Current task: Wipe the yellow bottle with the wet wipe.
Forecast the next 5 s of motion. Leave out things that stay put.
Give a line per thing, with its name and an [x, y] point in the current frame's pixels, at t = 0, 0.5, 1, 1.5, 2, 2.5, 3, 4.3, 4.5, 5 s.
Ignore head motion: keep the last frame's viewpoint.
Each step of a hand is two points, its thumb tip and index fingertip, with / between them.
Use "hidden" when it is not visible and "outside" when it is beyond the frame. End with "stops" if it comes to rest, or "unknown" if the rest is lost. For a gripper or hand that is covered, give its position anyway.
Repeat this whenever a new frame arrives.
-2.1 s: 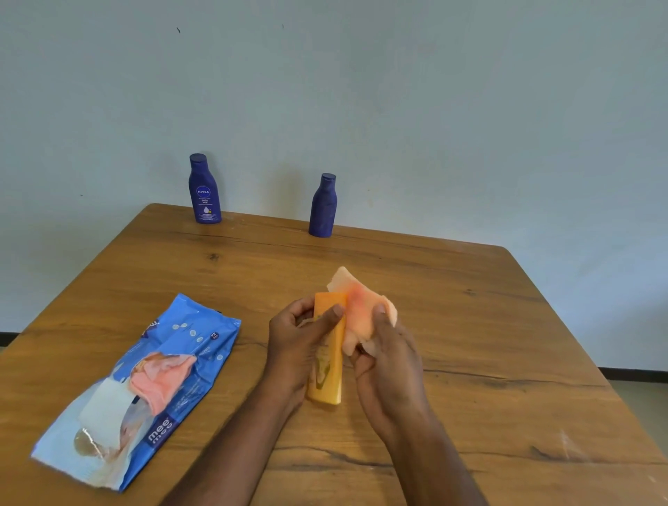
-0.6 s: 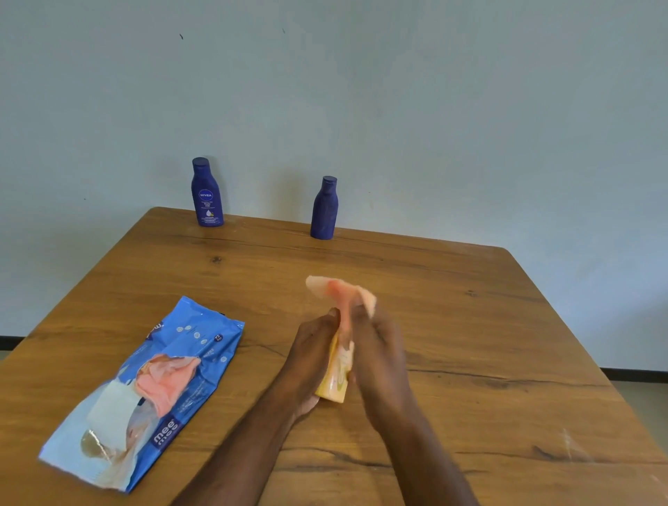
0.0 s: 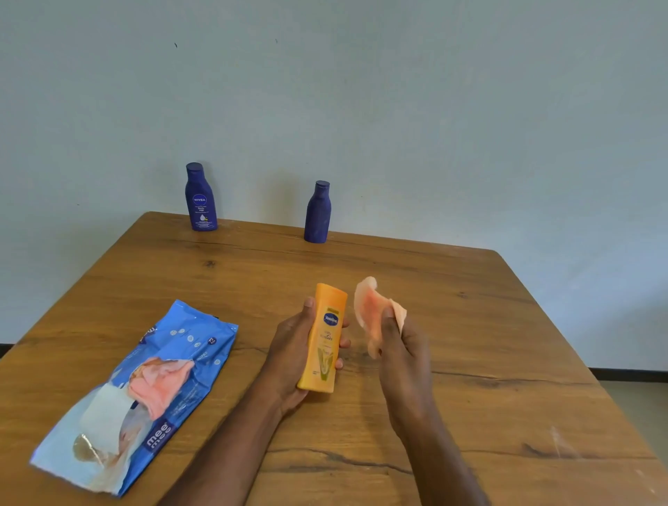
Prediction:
yellow lotion bottle: [324, 338] [322, 340] [323, 344] [328, 358] [327, 357] [326, 354] [332, 357] [331, 363] [333, 353] [334, 354]
peach wet wipe: [376, 311] [361, 306] [333, 314] [329, 305] [332, 309] [329, 313] [340, 313] [330, 308] [352, 324] [339, 320]
left hand: [314, 297]/[340, 310] [316, 298]/[341, 315] [317, 304]/[348, 314] [337, 316]/[356, 335] [334, 315]/[354, 335] [332, 314]/[354, 333] [332, 312]/[355, 333] [344, 332]/[349, 325] [346, 328]/[348, 310] [330, 313]/[345, 301]
right hand: [389, 309]/[368, 308] [374, 291]/[365, 298] [335, 313]/[343, 289] [336, 306]/[334, 294] [340, 310]/[334, 297] [338, 313]/[332, 303] [350, 312]/[345, 300] [340, 309]/[334, 299] [363, 313]/[358, 302] [343, 324]/[339, 310]

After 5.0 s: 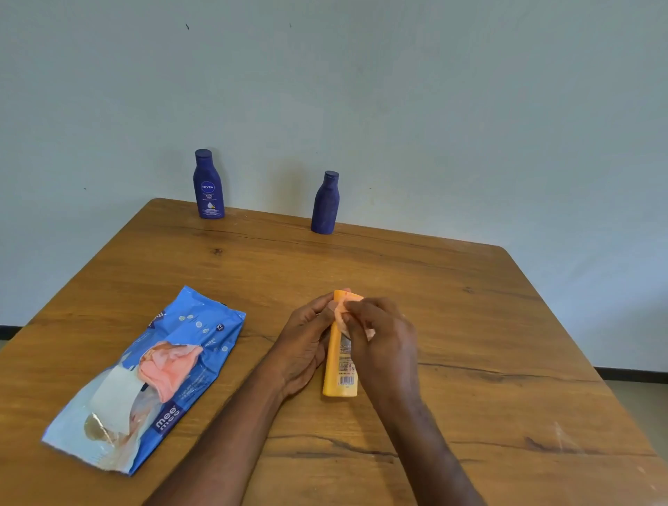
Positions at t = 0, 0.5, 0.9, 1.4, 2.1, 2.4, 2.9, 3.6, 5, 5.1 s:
peach wet wipe: [348, 310] [345, 302] [345, 343] [336, 359] [337, 369] [350, 356] [342, 344] [331, 307] [346, 297] [343, 306]
left hand: [339, 304]/[353, 292] [334, 307]/[346, 292] [325, 299]/[337, 288] [327, 301]/[336, 290] [325, 301]/[333, 288] [327, 304]/[334, 291] [327, 302]/[338, 291] stops
right hand: [351, 314]/[347, 300] [352, 307]/[345, 295] [350, 351]/[341, 340] [343, 374]/[333, 360] [346, 384]/[334, 372] [355, 362]/[347, 346] [347, 349]/[339, 337] [338, 311]/[330, 299] [357, 293]/[349, 281] [356, 302]/[345, 290]

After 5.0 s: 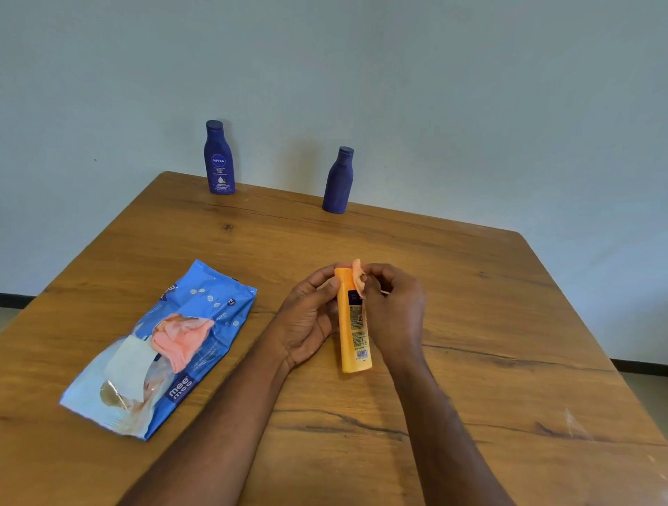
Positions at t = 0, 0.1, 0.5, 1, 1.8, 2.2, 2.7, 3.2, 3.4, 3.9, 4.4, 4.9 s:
yellow lotion bottle: [353, 319] [353, 320] [347, 316] [345, 320] [350, 317] [348, 322] [348, 304] [350, 323] [349, 322] [351, 335] [340, 343] [350, 339]
peach wet wipe: [359, 276] [356, 285] [356, 316] [344, 307] [358, 359] [348, 299] [371, 336] [356, 292] [351, 273] [365, 334] [359, 289] [354, 333]
left hand: [342, 282]/[352, 270] [343, 283]/[353, 271] [337, 279]/[348, 269] [340, 281]/[350, 269] [339, 280]/[346, 268] [339, 284]/[348, 271] [328, 270]/[336, 263] [338, 282]/[350, 273] [340, 282]/[350, 273] [343, 287]/[353, 282] [337, 287]/[352, 295] [336, 296]/[342, 294]
right hand: [370, 272]/[362, 260] [369, 282]/[359, 269] [366, 317]/[357, 307] [356, 316]/[348, 302] [367, 366]/[354, 354] [359, 303]/[350, 293] [366, 348]/[364, 332] [357, 302]/[355, 288] [354, 283]/[353, 269] [365, 345]/[363, 332] [358, 317]/[341, 302] [368, 340]/[354, 319]

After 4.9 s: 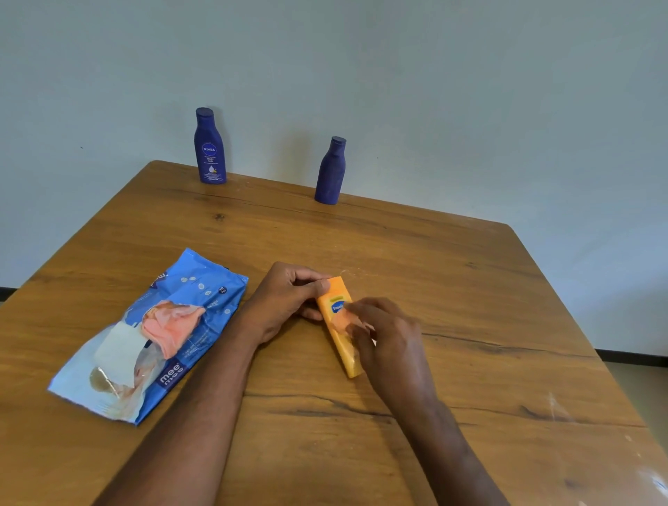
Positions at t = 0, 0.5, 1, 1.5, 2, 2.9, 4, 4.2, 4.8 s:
yellow lotion bottle: [341, 327] [333, 311] [339, 335] [346, 327] [333, 300] [332, 324] [349, 328] [347, 323] [359, 327]
peach wet wipe: [345, 320] [332, 316] [331, 297] [373, 340] [323, 322] [332, 290] [347, 282] [347, 297] [377, 326]
left hand: [327, 284]/[333, 282] [326, 285]/[335, 287] [328, 285]/[338, 285] [324, 283]/[334, 282] [324, 281]/[336, 283] [326, 284]/[337, 284] [323, 283]/[336, 278] [320, 280]/[334, 277] [331, 301]/[344, 273]
right hand: [359, 327]/[345, 306] [337, 340]/[320, 325] [344, 300]/[330, 298] [381, 348]/[368, 339] [329, 328]/[315, 329] [332, 287]/[327, 290] [361, 282]/[353, 274] [356, 298]/[345, 287] [372, 335]/[369, 310]

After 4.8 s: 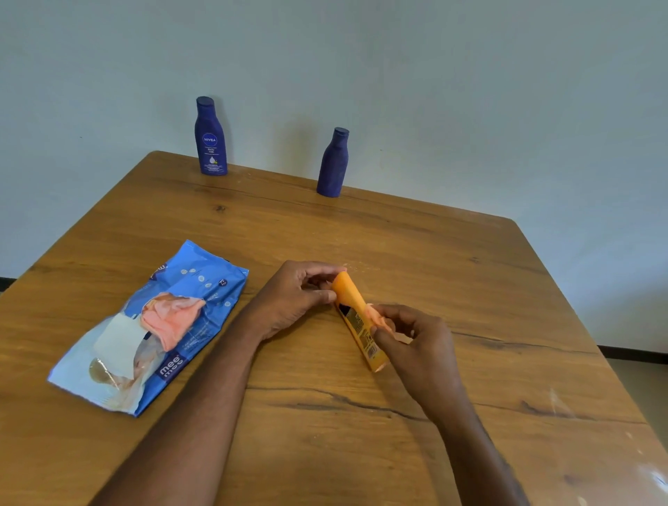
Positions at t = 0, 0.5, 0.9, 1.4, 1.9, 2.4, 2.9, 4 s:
yellow lotion bottle: [360, 321] [358, 322] [362, 332] [357, 313] [342, 308] [370, 316] [369, 292] [341, 268]
peach wet wipe: [379, 320] [380, 315] [390, 327] [377, 318] [336, 288] [404, 314] [429, 298] [365, 253]
left hand: [332, 295]/[345, 266] [337, 290]/[340, 271] [335, 307]/[347, 276] [336, 298]/[351, 277] [336, 303]/[348, 272] [338, 300]/[347, 277] [341, 295]/[352, 272] [349, 268]/[350, 251]
right hand: [373, 330]/[370, 304] [383, 333]/[380, 314] [395, 348]/[395, 321] [379, 332]/[375, 315] [346, 286]/[340, 278] [409, 327]/[412, 310] [432, 305]/[438, 286] [372, 261]/[368, 247]

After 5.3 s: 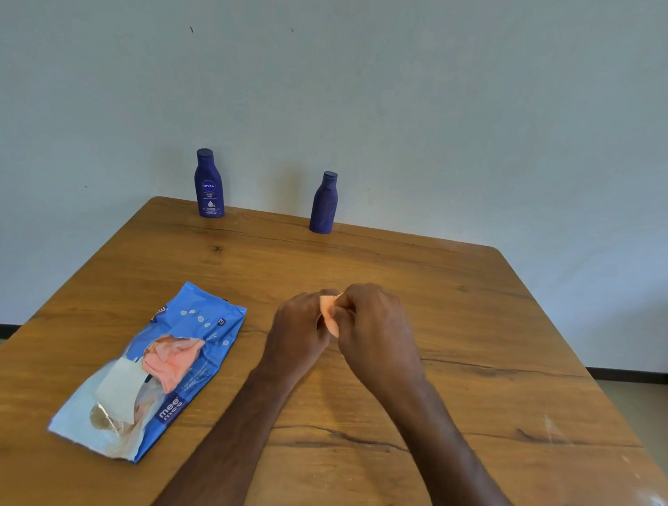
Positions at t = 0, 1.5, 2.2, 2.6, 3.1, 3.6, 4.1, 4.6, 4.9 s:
yellow lotion bottle: hidden [356, 288] [338, 318] [319, 318] [334, 299] [327, 301] [332, 302] [361, 286] [415, 255]
peach wet wipe: [330, 313] [375, 319] [355, 286] [323, 284] [358, 280] [346, 278] [374, 286] [420, 290] [459, 278]
left hand: [341, 311]/[343, 302] [344, 303]/[331, 261] [351, 308]/[350, 289] [345, 305]/[347, 297] [346, 301]/[349, 280] [342, 301]/[343, 281] [339, 300]/[338, 287] [361, 299]/[357, 277] [414, 268]/[407, 250]
right hand: [338, 298]/[333, 305] [373, 311]/[373, 302] [365, 282]/[362, 273] [333, 285]/[331, 274] [368, 282]/[363, 274] [359, 287]/[349, 268] [383, 288]/[375, 276] [429, 291]/[423, 280] [470, 281]/[464, 271]

